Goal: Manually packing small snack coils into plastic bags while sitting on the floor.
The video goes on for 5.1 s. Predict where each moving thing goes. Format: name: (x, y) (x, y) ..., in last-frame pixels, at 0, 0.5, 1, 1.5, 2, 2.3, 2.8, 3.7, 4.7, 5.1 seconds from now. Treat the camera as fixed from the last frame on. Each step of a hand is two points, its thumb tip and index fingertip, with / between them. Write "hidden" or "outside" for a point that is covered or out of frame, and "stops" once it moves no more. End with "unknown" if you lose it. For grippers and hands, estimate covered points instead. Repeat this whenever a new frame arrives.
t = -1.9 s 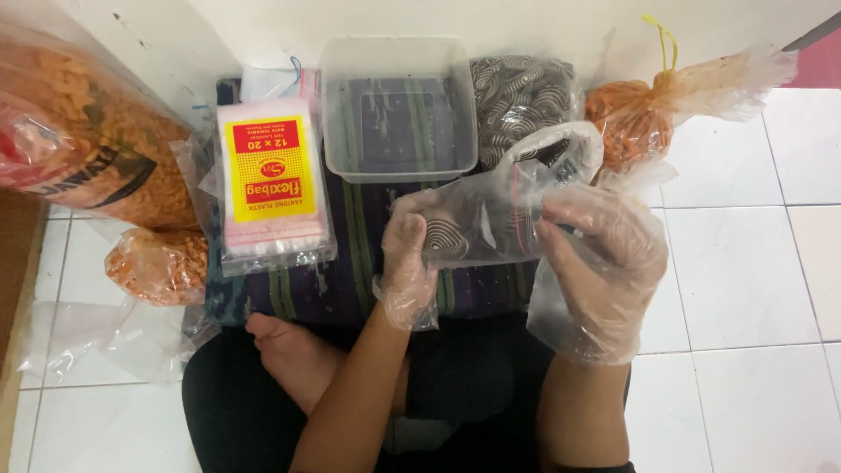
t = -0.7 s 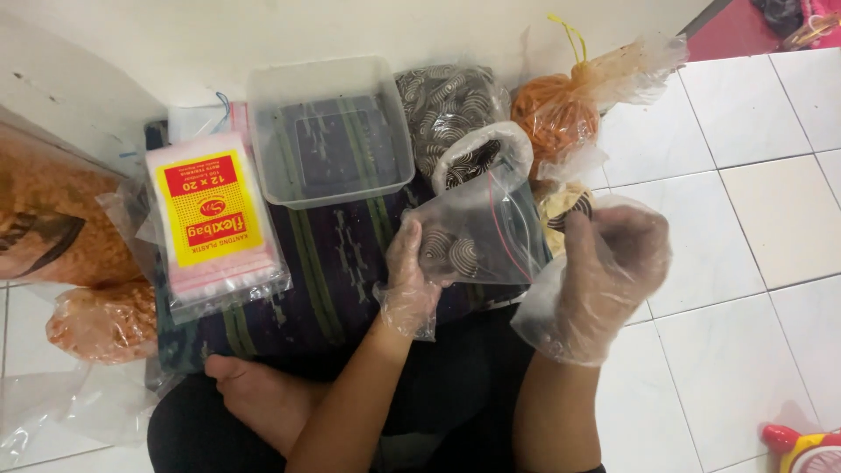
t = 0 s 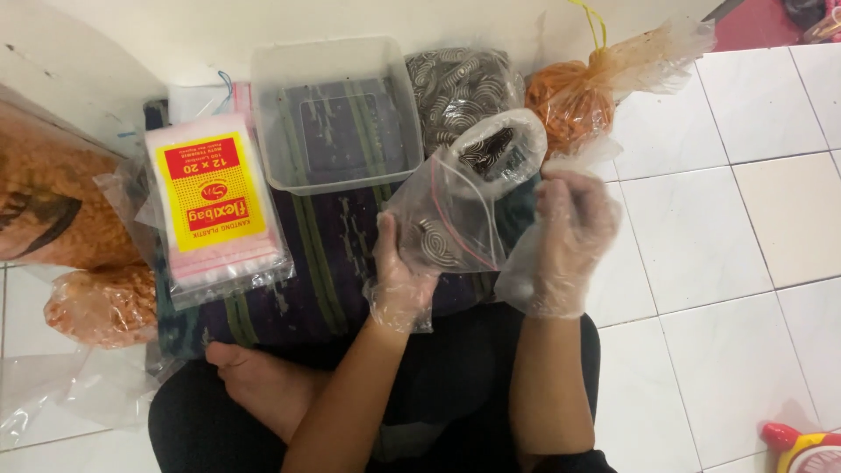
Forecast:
clear zip bag with red seal: (444, 221) (446, 222) (396, 208) (385, 212) (378, 207) (376, 204) (379, 206) (386, 208) (426, 222) (394, 208)
left hand: (382, 194)/(410, 192) (381, 216)/(409, 205) (327, 199)/(370, 216) (331, 194)/(354, 184) (324, 197)/(344, 179) (319, 196)/(340, 181) (327, 194)/(341, 178) (339, 198)/(351, 195) (377, 215)/(374, 207) (343, 197)/(352, 190)
right hand: (545, 175)/(542, 174) (459, 240)/(460, 243) (487, 206)/(475, 181) (453, 177)/(466, 158) (468, 160)/(470, 153) (468, 165)/(472, 150) (458, 168)/(463, 155) (458, 167)/(465, 154) (484, 204)/(484, 210) (483, 171)/(489, 160)

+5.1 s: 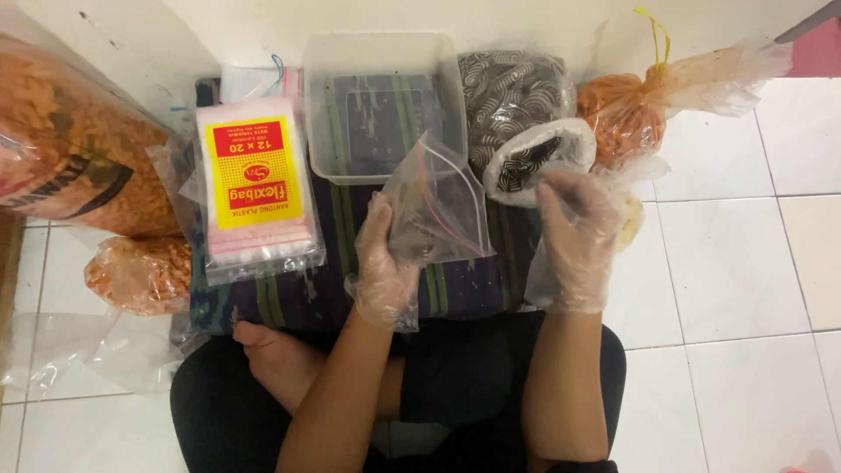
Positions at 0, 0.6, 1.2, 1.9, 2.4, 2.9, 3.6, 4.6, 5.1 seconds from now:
clear zip bag with red seal: (435, 208) (438, 206) (439, 206) (440, 206) (441, 207) (440, 207) (468, 224) (418, 220) (417, 214)
brown striped snack coil: hidden hidden hidden hidden hidden (540, 169) (568, 217) (413, 225) hidden
left hand: (386, 192)/(395, 186) (395, 201)/(398, 199) (395, 193)/(400, 194) (396, 191)/(397, 193) (395, 199)/(396, 196) (394, 198)/(393, 193) (408, 214)/(411, 202) (369, 189)/(388, 171) (375, 188)/(387, 175)
right hand: (531, 180)/(538, 169) (495, 187)/(522, 170) (513, 186)/(523, 171) (514, 178)/(522, 169) (533, 172)/(542, 166) (539, 173)/(552, 155) (567, 215)/(594, 239) (514, 193)/(520, 183) (499, 197)/(516, 179)

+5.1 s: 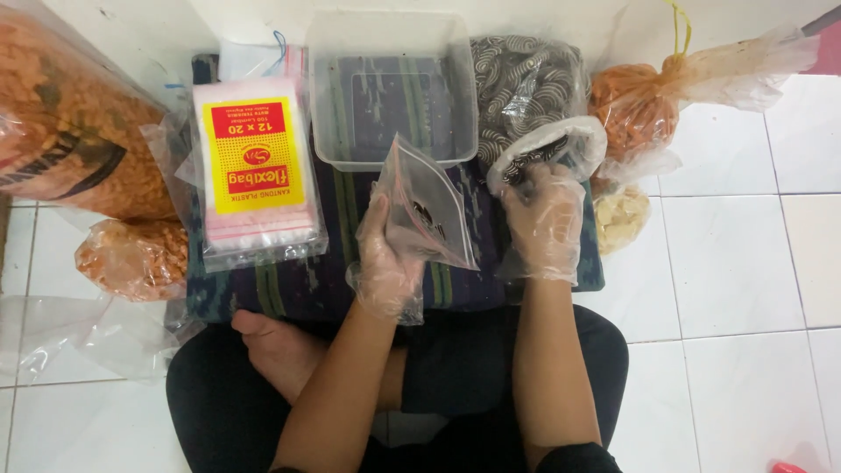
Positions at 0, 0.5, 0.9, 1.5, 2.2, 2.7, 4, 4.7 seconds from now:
clear zip bag with red seal: (424, 206) (428, 206) (430, 206) (427, 205) (429, 205) (428, 205) (430, 206) (458, 218)
left hand: (382, 178)/(394, 164) (388, 180)/(397, 165) (387, 174)/(401, 165) (387, 179)/(401, 169) (391, 181)/(399, 181) (391, 180)/(399, 176) (390, 181)/(401, 172) (402, 190)/(404, 183)
right hand: (506, 189)/(525, 172) (501, 190)/(514, 165) (501, 188)/(509, 172) (516, 172)/(521, 162) (527, 176)/(517, 164) (515, 178)/(515, 167) (510, 184)/(518, 168) (563, 169)/(589, 161)

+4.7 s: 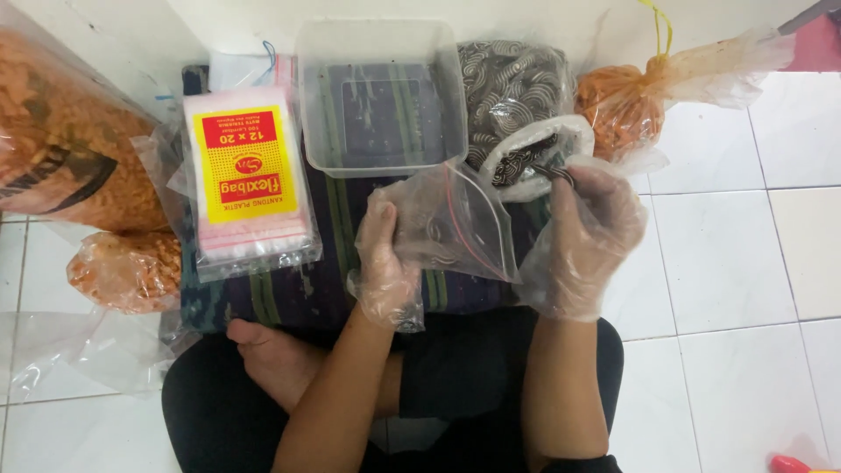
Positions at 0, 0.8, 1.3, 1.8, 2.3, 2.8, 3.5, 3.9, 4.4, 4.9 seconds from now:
clear zip bag with red seal: (451, 221) (427, 207) (426, 205) (428, 207) (453, 220) (460, 223) (439, 207) stops
brown striped snack coil: hidden hidden hidden (491, 208) (554, 221) hidden hidden hidden hidden hidden
left hand: (395, 194)/(397, 188) (375, 191)/(384, 174) (373, 187)/(385, 178) (377, 186)/(385, 180) (392, 207)/(402, 203) (395, 208)/(410, 198) (388, 182)/(391, 186) (388, 184)/(391, 179) stops
right hand: (552, 171)/(577, 162) (545, 178)/(550, 169) (498, 217)/(487, 203) (483, 212)/(479, 199) (552, 229)/(567, 236) (581, 222)/(563, 211) (463, 186)/(466, 189) (480, 178)/(496, 164) (497, 176)/(499, 154) (499, 170)/(499, 154)

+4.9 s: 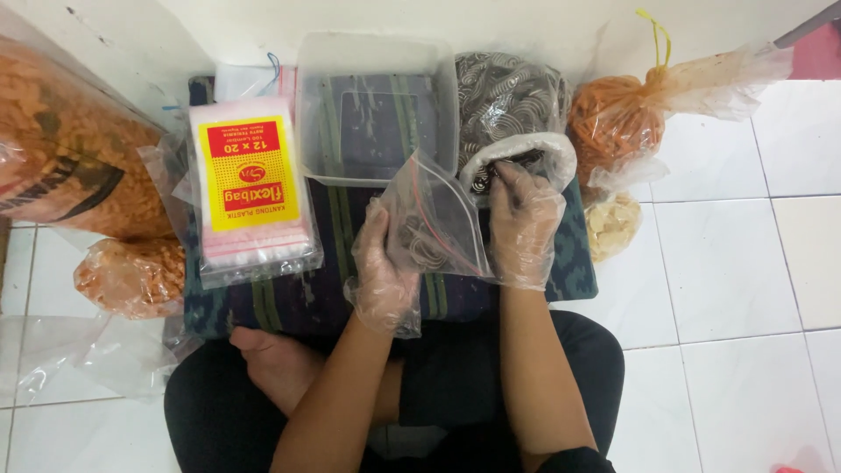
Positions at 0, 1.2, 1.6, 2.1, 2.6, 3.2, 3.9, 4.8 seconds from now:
clear zip bag with red seal: (432, 221) (434, 218) (462, 232) (468, 232) (426, 218) stops
left hand: (385, 196)/(387, 183) (388, 204)/(394, 197) (398, 213)/(412, 207) (403, 215)/(416, 210) (379, 197)/(395, 187) (380, 201)/(390, 190) stops
right hand: (496, 179)/(496, 163) (516, 172)/(519, 174) (565, 258)/(573, 259) (576, 241)/(562, 236) (483, 197)/(500, 173) (491, 188)/(493, 180) (505, 179)/(516, 173) (497, 182)/(503, 173)

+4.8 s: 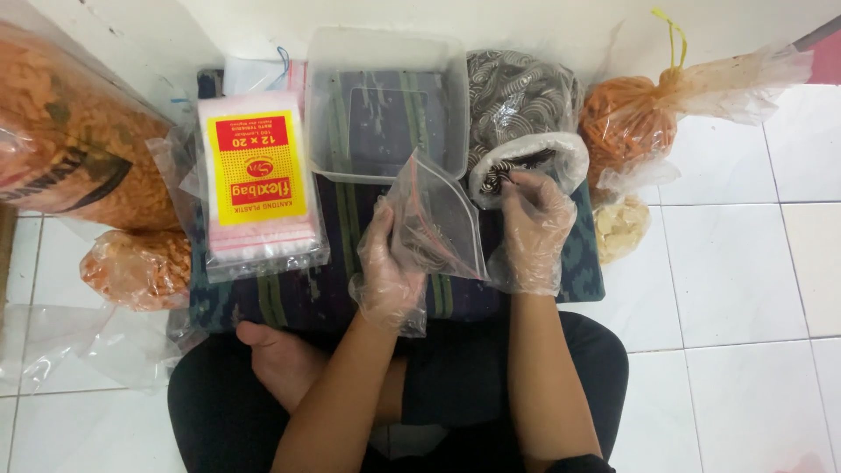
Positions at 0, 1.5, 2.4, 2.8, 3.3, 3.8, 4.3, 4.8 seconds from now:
clear zip bag with red seal: (432, 221) (457, 234) (441, 220) (439, 218) (439, 218) (438, 215) (441, 220) (442, 221)
left hand: (386, 197)/(394, 186) (399, 213)/(412, 221) (396, 192)/(405, 191) (394, 192)/(402, 189) (396, 191)/(403, 192) (393, 194)/(401, 190) (397, 193)/(400, 187) (401, 195)/(402, 192)
right hand: (506, 181)/(512, 172) (608, 237)/(602, 227) (487, 196)/(496, 176) (494, 188)/(504, 179) (493, 186)/(496, 181) (493, 188)/(498, 180) (496, 185)/(499, 173) (486, 193)/(489, 172)

